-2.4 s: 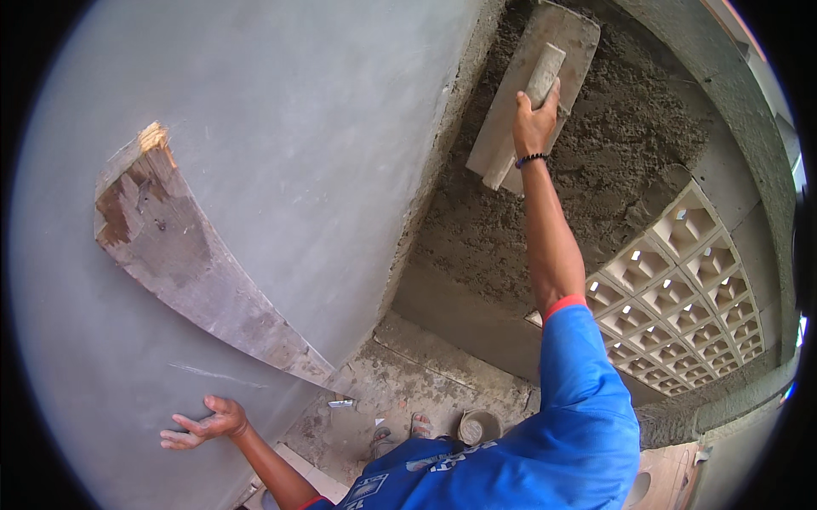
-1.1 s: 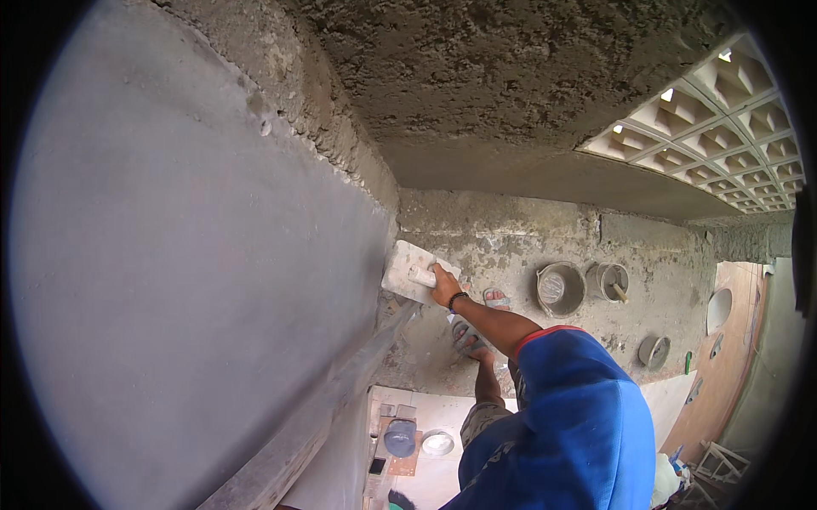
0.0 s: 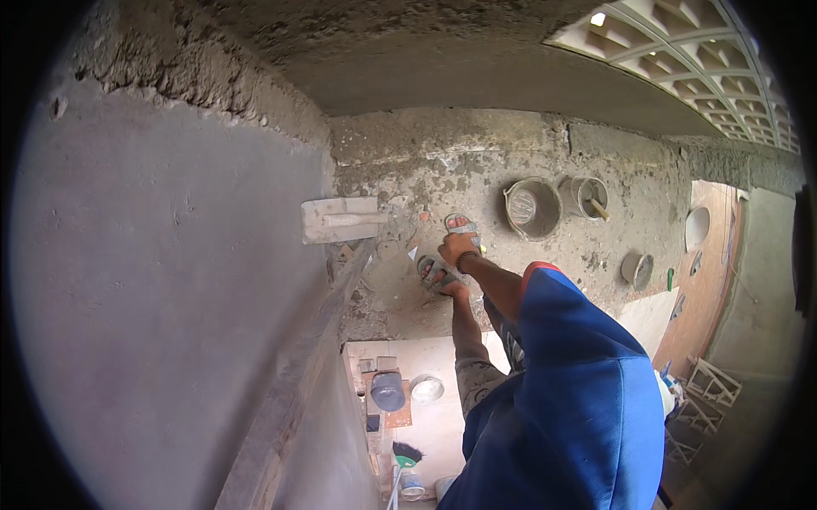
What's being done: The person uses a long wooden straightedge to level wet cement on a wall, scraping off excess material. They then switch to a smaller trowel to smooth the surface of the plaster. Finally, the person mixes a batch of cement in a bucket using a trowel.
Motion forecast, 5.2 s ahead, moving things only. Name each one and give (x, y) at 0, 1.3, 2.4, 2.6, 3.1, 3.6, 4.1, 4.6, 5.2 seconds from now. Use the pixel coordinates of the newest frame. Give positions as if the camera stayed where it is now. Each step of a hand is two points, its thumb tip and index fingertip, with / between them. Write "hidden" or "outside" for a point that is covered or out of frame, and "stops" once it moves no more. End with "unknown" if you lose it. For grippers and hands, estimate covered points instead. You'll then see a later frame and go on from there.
empty dark bucket: (532, 208) (532, 208) (516, 201) (552, 224) (655, 240) (655, 217) stops
bucket of cement mortar: (637, 269) (637, 269) (637, 269) (637, 269) (637, 269) (637, 273) (647, 271) (633, 270) (531, 244)
right hand: (440, 248)/(447, 249) (649, 326)/(641, 332) (640, 371)/(636, 373) (629, 372)/(625, 374) (625, 329)/(622, 328) (638, 283)/(637, 289) (641, 276)/(638, 278) (630, 278)/(629, 277) (545, 270)/(541, 261)

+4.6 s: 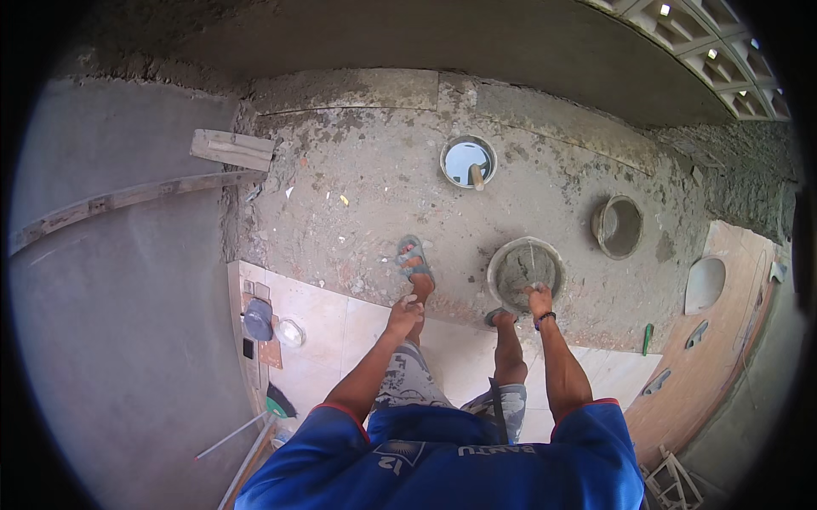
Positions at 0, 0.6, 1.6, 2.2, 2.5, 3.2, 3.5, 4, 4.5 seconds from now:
bucket of cement mortar: (526, 275) (351, 190) (344, 180) stops
white paint pail with blue label: (468, 162) (468, 162) (468, 162) (467, 159) (467, 158) (391, 153) (372, 170) (372, 171) (364, 170)
wooden-handled metal trowel: (475, 173) (475, 173) (483, 174) (503, 148) (520, 129) (432, 93) (417, 93) (424, 89) (433, 94)
left hand: (419, 306)/(415, 298) (328, 342)/(328, 340) (468, 183)/(452, 180) (462, 183)/(463, 175) (466, 177)/(468, 172) (419, 161)/(409, 161) (389, 169)/(380, 171) (377, 169)/(370, 169) (375, 167)/(366, 169)
right hand: (524, 288)/(527, 288) (356, 221)/(363, 213) (479, 179)/(488, 177) (522, 177)/(524, 163) (512, 159)/(515, 154) (435, 116)/(437, 109) (422, 114)/(425, 108) (432, 111)/(433, 105) (442, 117)/(445, 112)

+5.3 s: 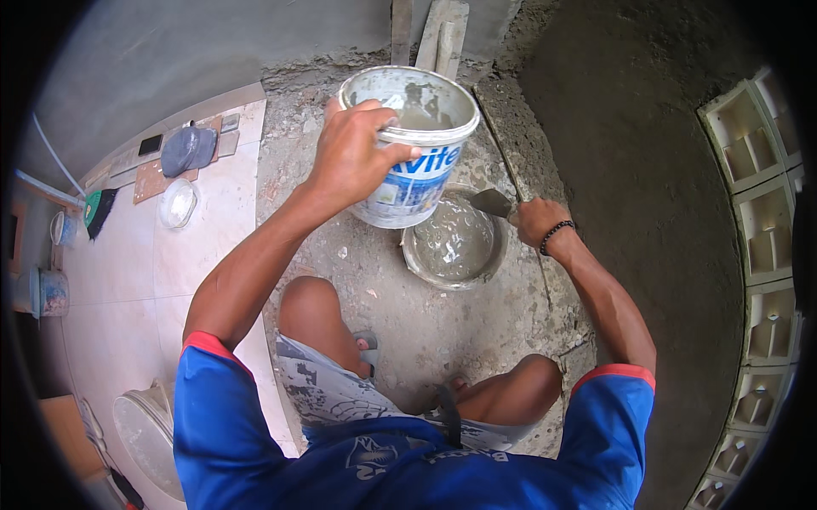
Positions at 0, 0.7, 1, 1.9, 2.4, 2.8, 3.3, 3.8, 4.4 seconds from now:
white paint pail with blue label: (407, 144) (301, 182) (306, 197) stops
wooden-handled metal trowel: (502, 208) (482, 223) (467, 215) (466, 236) (467, 235) (483, 248) (467, 244) (473, 248) (467, 251)
left hand: (411, 154)/(394, 134) (305, 196)/(294, 189) (312, 225)/(302, 218) (434, 178)/(428, 153) (435, 174)/(429, 163) (413, 216)/(409, 221) stops
right hand: (523, 223)/(527, 222) (515, 235)/(518, 238) (484, 213)/(489, 215) (485, 256)/(487, 257) (485, 248)/(491, 249) (490, 241)/(497, 243) (489, 266)/(492, 269) (482, 263)/(486, 264) (475, 263)/(479, 263)

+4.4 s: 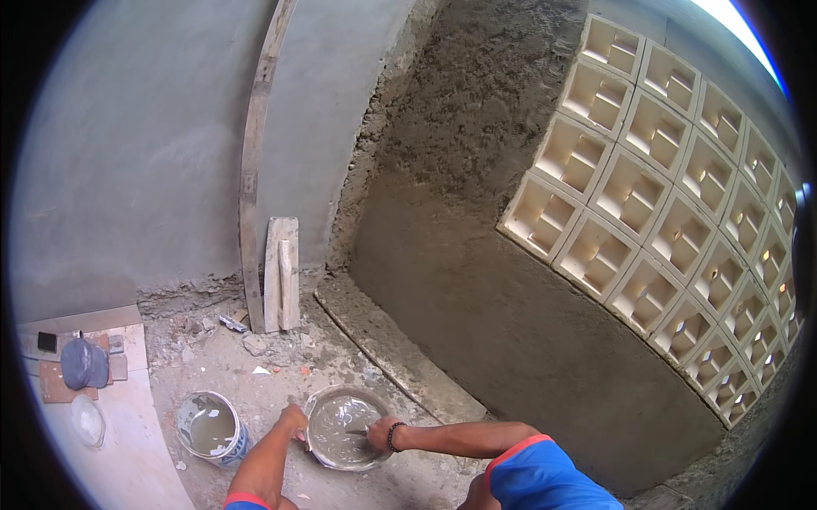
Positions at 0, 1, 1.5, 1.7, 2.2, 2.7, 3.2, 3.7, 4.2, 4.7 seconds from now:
wooden-handled metal trowel: (363, 432) (349, 421) (363, 436) (344, 424) (374, 404) (388, 434) (372, 420) (364, 429) (354, 415) (354, 425)
right hand: (374, 438)/(377, 437) (375, 425)/(379, 425) (376, 438)/(379, 437) (365, 434)/(369, 437) (385, 403)/(388, 401) (381, 435)/(389, 440) (392, 427)/(383, 416) (382, 434)/(383, 432) (370, 412)/(373, 412) (385, 423)/(386, 423)

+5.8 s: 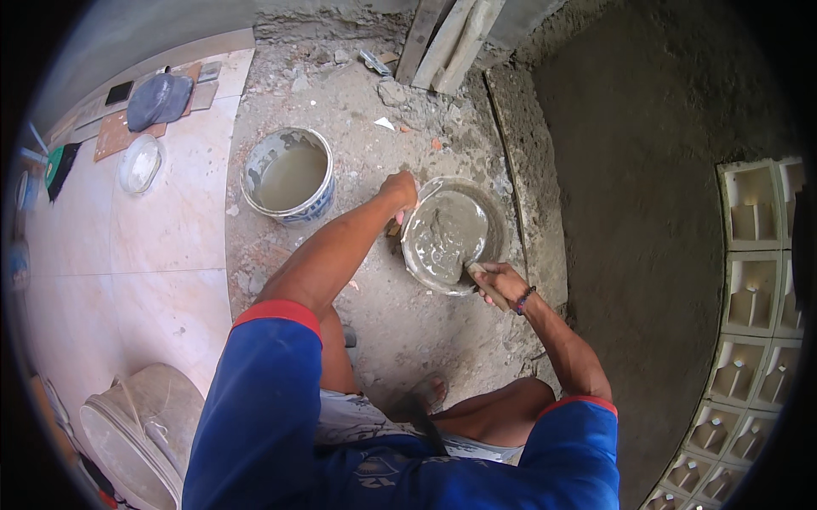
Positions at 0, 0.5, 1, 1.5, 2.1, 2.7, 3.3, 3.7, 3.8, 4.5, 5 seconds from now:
wooden-handled metal trowel: (474, 272) (482, 244) (462, 253) (474, 244) (464, 209) (485, 190) (493, 241) (477, 256) (474, 255) (471, 245) (484, 253)
left hand: (414, 207)/(414, 199) (412, 206)/(409, 196) (420, 197)/(420, 187) (417, 216)/(416, 203) (396, 226)/(394, 217) (393, 233)/(384, 221) (406, 234)/(401, 217) (404, 237)/(398, 221) (405, 237)/(399, 219) (413, 236)/(409, 219) (419, 230)/(414, 213)
right hand: (479, 275)/(473, 274) (500, 272)/(497, 256) (483, 270)/(480, 263) (496, 255)/(499, 251) (476, 220)/(477, 214) (507, 201)/(509, 196) (495, 246)/(500, 242) (481, 261)/(483, 263) (478, 262)/(478, 263) (497, 272)/(492, 262) (508, 269)/(504, 264)

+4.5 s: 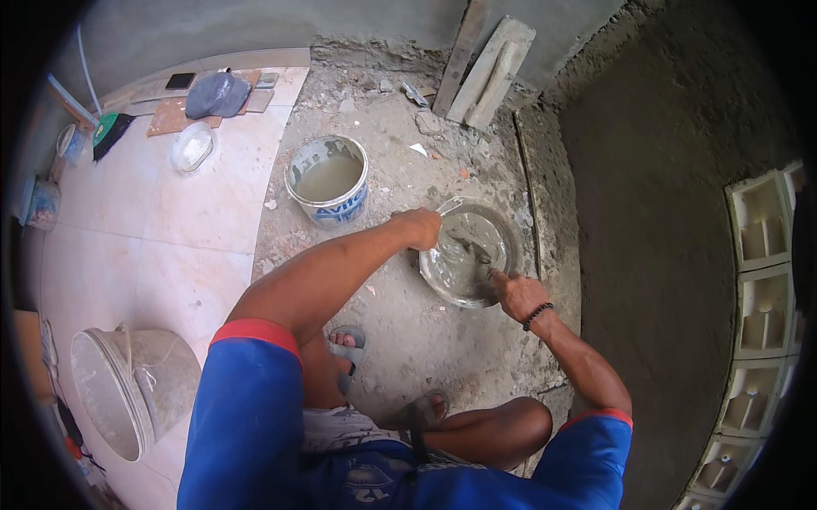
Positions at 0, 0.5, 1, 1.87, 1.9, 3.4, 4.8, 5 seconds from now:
wooden-handled metal trowel: (485, 261) (496, 270) (482, 258) (502, 277) (496, 280) (471, 253) (483, 250) (471, 266)
left hand: (431, 246)/(429, 231) (437, 240)/(435, 227) (423, 234)/(427, 224) (415, 248)/(418, 246) (415, 247)/(418, 245) (418, 241)/(421, 235) stops
right hand: (508, 289)/(504, 280) (519, 286)/(516, 282) (498, 267)/(497, 267) (503, 278)/(502, 277) (500, 282)/(498, 282) (495, 282)/(491, 273) (497, 269)/(497, 271) (489, 283)/(491, 286)

